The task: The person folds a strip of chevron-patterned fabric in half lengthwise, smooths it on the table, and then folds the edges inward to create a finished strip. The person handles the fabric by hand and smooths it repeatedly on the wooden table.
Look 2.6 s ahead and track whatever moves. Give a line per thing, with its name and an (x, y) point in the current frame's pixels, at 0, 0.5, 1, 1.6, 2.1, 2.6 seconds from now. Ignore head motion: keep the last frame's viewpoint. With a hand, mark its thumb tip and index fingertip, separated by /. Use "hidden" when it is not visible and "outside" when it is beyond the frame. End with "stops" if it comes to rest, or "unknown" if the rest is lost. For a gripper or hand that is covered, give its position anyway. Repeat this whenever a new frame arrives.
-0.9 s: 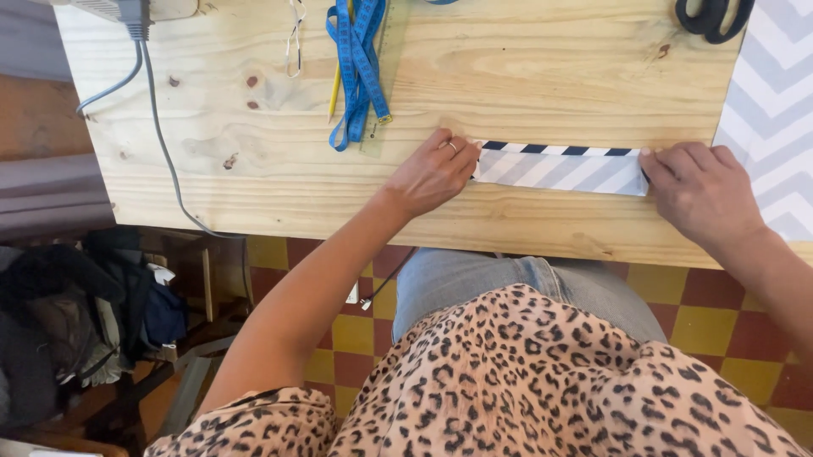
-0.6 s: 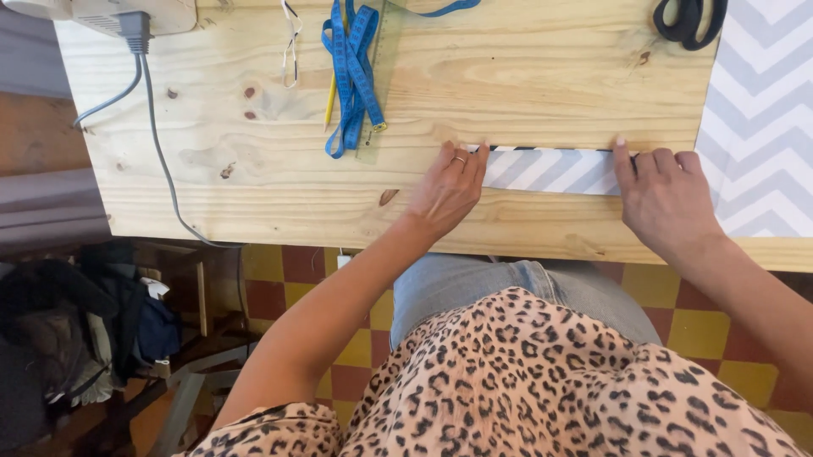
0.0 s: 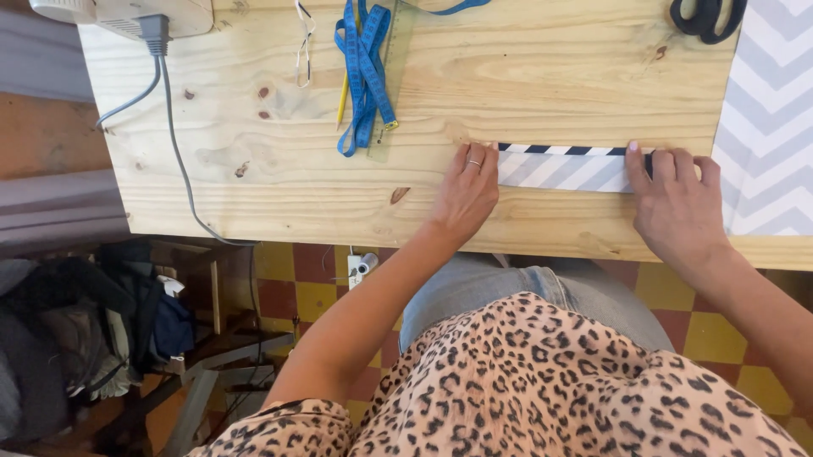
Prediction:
chevron-patterned fabric strip: (574, 168) (574, 166) (590, 163) (597, 160) (594, 160) (574, 159)
left hand: (488, 171)/(497, 142) (499, 169)/(505, 136) (500, 163)/(511, 133) (497, 162)/(504, 132) (500, 161)/(500, 134) (504, 166)/(525, 132)
right hand: (654, 194)/(637, 145) (658, 194)/(640, 145) (539, 177)/(520, 139) (531, 178)/(515, 140) (529, 174)/(511, 138) (564, 154)/(551, 138)

